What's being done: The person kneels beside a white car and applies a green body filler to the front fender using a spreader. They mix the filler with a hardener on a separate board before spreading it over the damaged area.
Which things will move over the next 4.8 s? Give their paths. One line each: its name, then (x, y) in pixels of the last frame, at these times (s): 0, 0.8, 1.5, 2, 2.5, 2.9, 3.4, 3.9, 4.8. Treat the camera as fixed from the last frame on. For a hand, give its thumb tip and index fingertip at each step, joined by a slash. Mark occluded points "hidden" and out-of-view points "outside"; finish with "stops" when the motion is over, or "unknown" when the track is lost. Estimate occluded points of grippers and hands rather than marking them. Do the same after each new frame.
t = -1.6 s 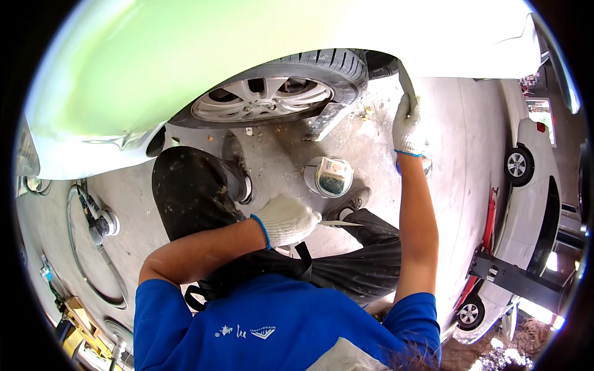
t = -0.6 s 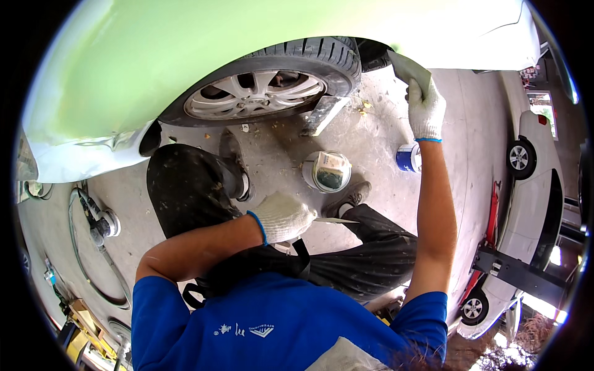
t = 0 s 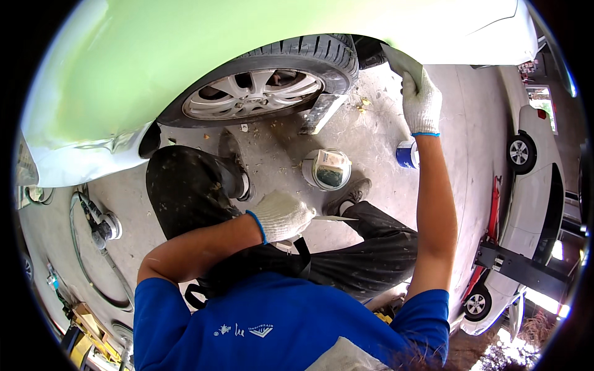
flat pale plastic filler spreader: (404, 64) (396, 68) (398, 64) (381, 55) (407, 68) (407, 64) (403, 62) (395, 64) (367, 70)
right hand: (407, 75)/(408, 69) (395, 73)/(398, 78) (399, 75)/(402, 80) (385, 61)/(385, 53) (407, 78)/(408, 74) (412, 73)/(413, 68) (407, 68)/(413, 65) (395, 69)/(398, 72) (373, 82)/(375, 78)

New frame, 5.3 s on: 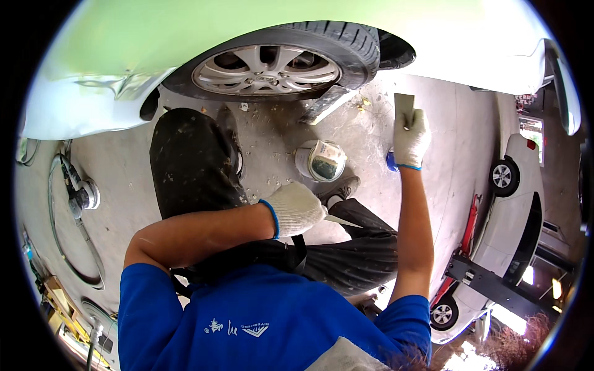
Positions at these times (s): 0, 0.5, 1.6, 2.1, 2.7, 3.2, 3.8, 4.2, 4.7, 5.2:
flat pale plastic filler spreader: (404, 109) (413, 110) (415, 63) (414, 64) (413, 67) (397, 106) (395, 78) (404, 70) (394, 58) (394, 55)
putty knife with wooden handle: (329, 218) (323, 222) (323, 220) (323, 221) (321, 220) (315, 218) (297, 215) (291, 212) (297, 188) (292, 188)
left hand: (309, 213)/(307, 212) (305, 221)/(306, 219) (307, 221)/(305, 218) (304, 220)/(303, 218) (301, 219)/(301, 216) (297, 216)/(297, 211) (289, 221)/(282, 214) (283, 213)/(278, 208) (289, 184)/(284, 184) (280, 185)/(282, 183)
right hand: (403, 117)/(406, 118) (420, 115)/(421, 109) (414, 82)/(416, 62) (421, 87)/(413, 57) (423, 87)/(411, 62) (401, 114)/(402, 105) (404, 85)/(406, 79) (407, 78)/(405, 71) (401, 66)/(396, 58) (399, 62)/(396, 52)

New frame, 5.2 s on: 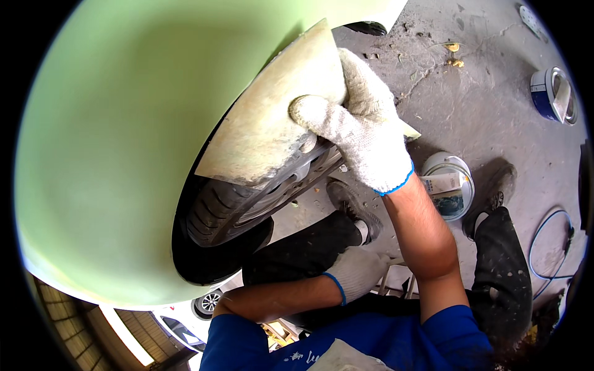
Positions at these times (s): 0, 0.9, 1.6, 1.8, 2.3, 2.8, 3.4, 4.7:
flat pale plastic filler spreader: (276, 109) (257, 128) (260, 120) (252, 140) (258, 130) (255, 131) (249, 128) (222, 213)
left hand: (372, 268)/(381, 259) (371, 273)/(385, 262) (374, 272)/(383, 260) (374, 272)/(378, 264) (378, 272)/(374, 269) (378, 271)/(372, 270) (379, 270)/(375, 268) (389, 265)/(392, 255)
right hand: (293, 106)/(287, 72) (272, 123)/(265, 76) (279, 116)/(272, 82) (271, 121)/(258, 76) (274, 123)/(264, 87) (269, 123)/(261, 85) (268, 125)/(260, 95) (243, 201)/(237, 189)

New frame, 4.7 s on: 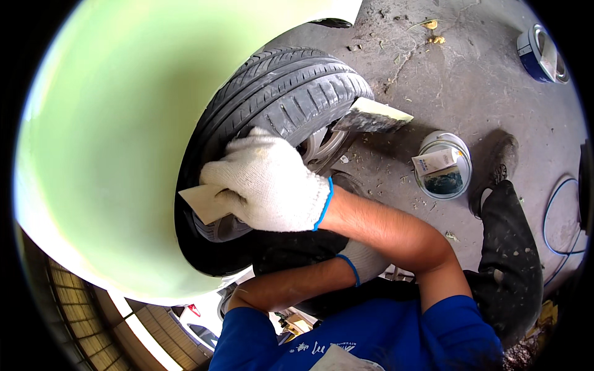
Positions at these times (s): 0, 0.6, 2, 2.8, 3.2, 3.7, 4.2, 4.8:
flat pale plastic filler spreader: (210, 201) (230, 143) (215, 102) (226, 142) (237, 108) (252, 77) (245, 92) (248, 91)
left hand: (391, 250)/(395, 240) (389, 263)/(395, 252) (396, 268)/(401, 255) (396, 242)/(410, 239) (395, 259)/(403, 246) (390, 268)/(397, 256) (389, 268)/(396, 257) (393, 277)/(392, 262)
right hand: (226, 191)/(221, 181) (236, 153)/(250, 138) (201, 132)/(223, 103) (229, 140)/(244, 111) (234, 101)/(240, 68) (241, 63)/(248, 35) (238, 83)/(244, 57) (235, 81)/(243, 49)

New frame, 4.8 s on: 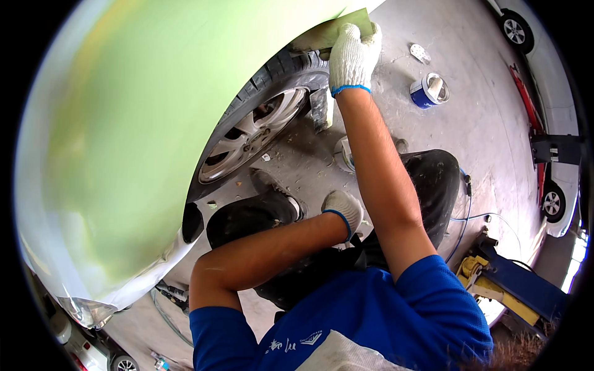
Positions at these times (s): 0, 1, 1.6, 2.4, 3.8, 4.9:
flat pale plastic filler spreader: (332, 32) (350, 52) (346, 49) (342, 33) (323, 127) (366, 178)
putty knife with wooden handle: hidden (359, 227) (359, 225) (360, 220) hidden (349, 204)
left hand: (352, 227)/(345, 216) (350, 241)/(344, 242) (352, 237)/(346, 238) (354, 232)/(347, 236) (339, 183)/(338, 179) (335, 205)/(333, 198)
right hand: (347, 24)/(352, 18) (370, 50)/(355, 35) (368, 48)/(354, 32) (355, 34)/(341, 13) (330, 117)/(321, 107) (366, 173)/(366, 166)

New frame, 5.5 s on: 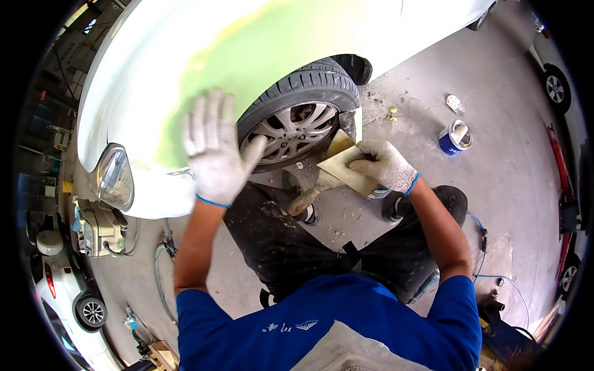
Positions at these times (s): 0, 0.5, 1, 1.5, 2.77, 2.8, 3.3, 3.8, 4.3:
flat pale plastic filler spreader: (353, 170) (332, 182) (322, 193) (320, 192) (331, 188) (331, 188) (334, 190) (341, 191) (344, 190)
putty knife with wooden handle: (317, 188) (325, 197) (320, 207) (322, 203) (333, 199) (333, 199) (335, 200) (340, 203) (338, 203)
left hand: (261, 136)/(237, 97) (293, 84)/(298, 41) (243, 106)/(228, 58) unknown
right hand: (354, 168)/(351, 164) (337, 183)/(337, 178) (326, 195)/(328, 189) (329, 200)/(327, 195) (335, 189)/(337, 186) (335, 190)/(337, 186) (337, 191)/(341, 186) (347, 190)/(350, 186) (348, 191)/(351, 187)

